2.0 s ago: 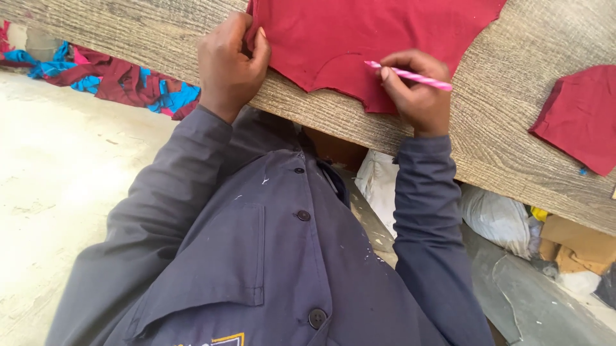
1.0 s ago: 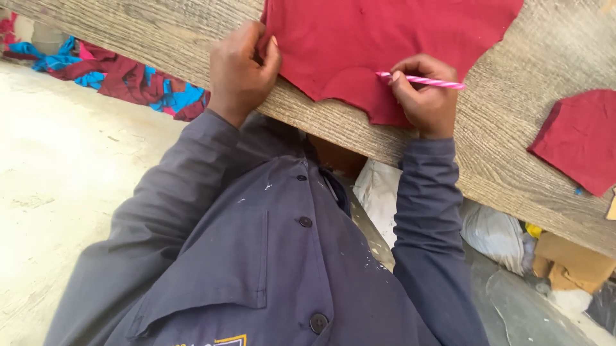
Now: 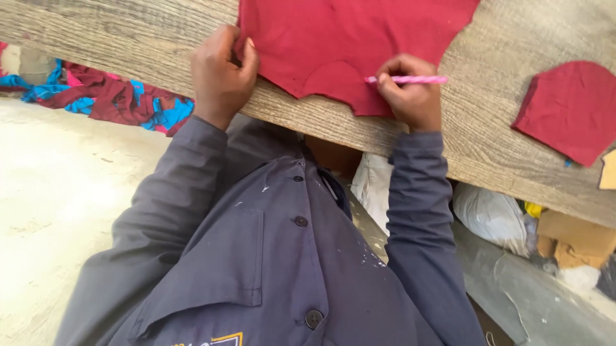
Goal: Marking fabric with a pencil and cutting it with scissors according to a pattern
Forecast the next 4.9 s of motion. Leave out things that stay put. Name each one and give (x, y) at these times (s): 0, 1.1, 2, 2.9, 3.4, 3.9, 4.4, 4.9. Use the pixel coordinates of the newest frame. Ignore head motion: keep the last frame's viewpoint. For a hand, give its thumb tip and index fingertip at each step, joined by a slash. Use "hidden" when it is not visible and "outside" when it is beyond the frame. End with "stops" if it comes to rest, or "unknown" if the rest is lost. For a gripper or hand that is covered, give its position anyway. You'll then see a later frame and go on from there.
pink striped pencil: (406, 80) (399, 99) (398, 114) (516, 76) stops
left hand: (246, 41)/(239, 55) (249, 44)/(243, 52) (249, 45)/(244, 56) (254, 53)/(249, 53) (255, 58)/(248, 54) (246, 60)/(235, 54) (251, 69)/(243, 72) (261, 50)/(253, 45)
right hand: (380, 76)/(379, 80) (379, 97)/(375, 100) (385, 100)/(376, 107) (472, 137)/(496, 134) (520, 87)/(549, 80) outside outside (610, 68)/(615, 64)

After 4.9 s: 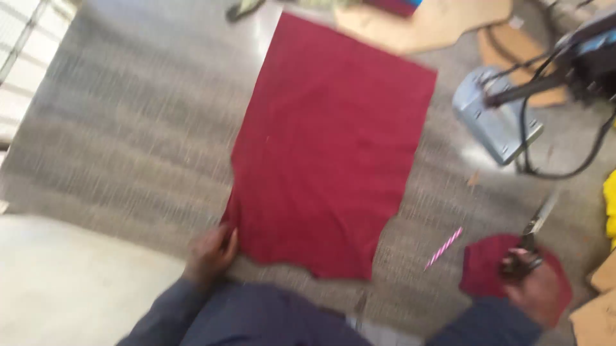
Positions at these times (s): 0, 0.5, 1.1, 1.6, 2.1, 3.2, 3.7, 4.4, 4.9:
black-handled tailor's scissors: (530, 235) (331, 304) (289, 329) (303, 334) (304, 338) outside (314, 320) (309, 320) (311, 313)
large red fabric shirt panel stack: (327, 154) (327, 154) (324, 184) (320, 196) (321, 202) (324, 200) (319, 205) (320, 208) (317, 210)
left hand: (236, 235)/(232, 231) (234, 239)/(235, 235) (242, 231)/(246, 228) (232, 232)/(232, 234) (225, 238)/(228, 237) (316, 266)/(311, 282) (319, 272)/(316, 277) stops
right hand: (516, 252)/(518, 249) (311, 344)/(312, 331) outside/(277, 345) outside outside outside outside/(301, 345) outside/(295, 344) (308, 344)/(298, 336)

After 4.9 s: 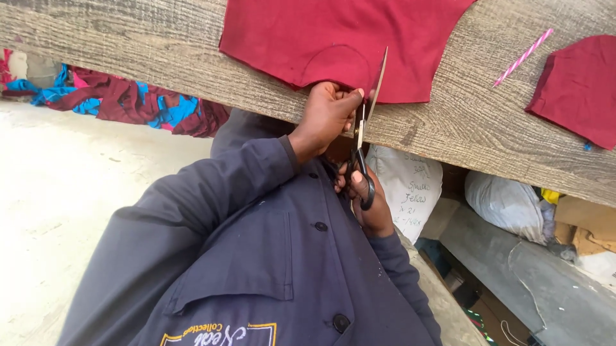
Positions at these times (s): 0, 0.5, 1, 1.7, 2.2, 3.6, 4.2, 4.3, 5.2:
black-handled tailor's scissors: (361, 135) (361, 131) (363, 122) (367, 113) (375, 100) (406, 78) (418, 96) (416, 94) (427, 117)
large red fabric shirt panel stack: (339, 38) (335, 42) (336, 45) (337, 42) outside outside outside outside outside
left hand: (362, 92)/(359, 98) (359, 93)/(357, 98) (361, 93)/(357, 99) (361, 88)/(355, 105) (356, 80)/(352, 102) (367, 89)/(372, 94) (367, 87)/(364, 99) (366, 86)/(360, 101) (356, 77)/(351, 94)
right hand: (355, 173)/(339, 170) (348, 167)/(342, 176) (355, 161)/(341, 156) (358, 151)/(355, 158) (383, 137)/(366, 138) (448, 112)/(418, 115) (459, 128)/(428, 133) (459, 127)/(428, 131) (471, 146)/(445, 148)

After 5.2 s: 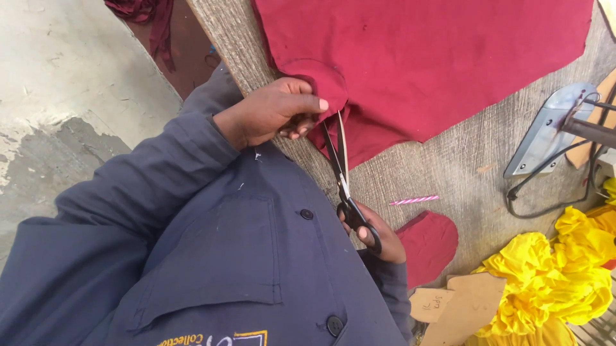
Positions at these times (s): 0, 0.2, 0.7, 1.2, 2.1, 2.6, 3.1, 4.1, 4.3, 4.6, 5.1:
black-handled tailor's scissors: (344, 185) (340, 191) (380, 212) (459, 171) stops
large red fabric shirt panel stack: (419, 53) (416, 61) (408, 98) (405, 108) (417, 92) (415, 89) (411, 84) (392, 100) (392, 102) (384, 100) (378, 100)
left hand: (329, 106)/(314, 114) (340, 98)/(316, 113) (361, 78)/(345, 90) (372, 56)/(359, 67) (366, 38)/(362, 51) (365, 57)/(354, 71) (361, 42)/(351, 55) (330, 173)/(334, 166) (323, 181)/(329, 176) (334, 155)/(330, 145) (336, 173)/(327, 168)
right hand: (359, 232)/(337, 218) (358, 232)/(339, 226) (371, 245)/(362, 234) (387, 213)/(392, 209) (341, 137)/(347, 130) (410, 150)/(411, 139) (445, 110)/(449, 99) (440, 120)/(447, 112) (436, 123)/(443, 116) (432, 125)/(440, 116) (424, 126)/(432, 117)

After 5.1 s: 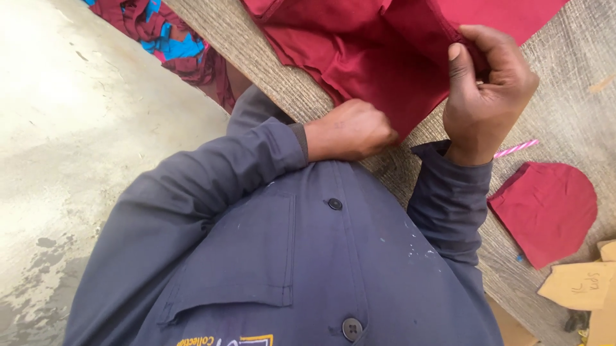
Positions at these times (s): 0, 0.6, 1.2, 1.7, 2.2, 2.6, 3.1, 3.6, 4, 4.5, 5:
black-handled tailor's scissors: (521, 75) (521, 75) (521, 75) (521, 75) (521, 75) (521, 75) (521, 75) (521, 75) (492, 127) (484, 140) (384, 148)
large red fabric shirt panel stack: (399, 43) (402, 48) (409, 40) (402, 46) (398, 36) (406, 39) (412, 32) (414, 50) (408, 56) stops
left hand: (386, 140)/(375, 138) (332, 102)/(346, 91) (349, 117)/(340, 123) (353, 119)/(352, 117) (352, 116)/(346, 116) (348, 120)/(334, 123) (359, 82)/(351, 103) (361, 80)/(351, 109) (356, 82)/(351, 112) (355, 84)/(360, 104) (353, 86)/(356, 104)
right hand: (455, 42)/(461, 29) (455, 57)/(460, 46) (448, 82)/(455, 75) (480, 34)/(478, 33) (478, 19)/(476, 13) (468, 49)/(470, 46) (448, 95)/(456, 87) (478, 153)/(482, 152) (447, 169)/(465, 166) (477, 220)/(431, 186) (421, 199)/(392, 189)

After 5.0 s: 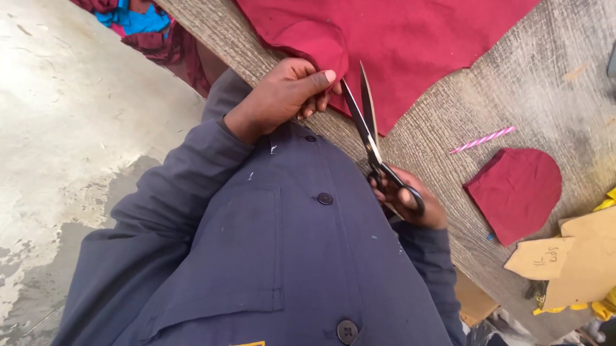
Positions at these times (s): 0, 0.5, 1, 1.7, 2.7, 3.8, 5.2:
black-handled tailor's scissors: (372, 149) (363, 96) (353, 81) (350, 57) (340, 17) outside outside
large red fabric shirt panel stack: (395, 38) (400, 35) (405, 15) (398, 6) outside outside outside
left hand: (335, 74)/(338, 94) (336, 77)/(329, 100) (337, 76)/(326, 102) (326, 77)/(316, 102) (300, 83)/(277, 100) (281, 85)/(259, 101) (205, 85)/(215, 99)
right hand: (404, 193)/(374, 181) (394, 147)/(358, 137) (386, 137)/(365, 132) (388, 116)/(380, 108) (416, 50)/(412, 49) outside outside/(393, 8)

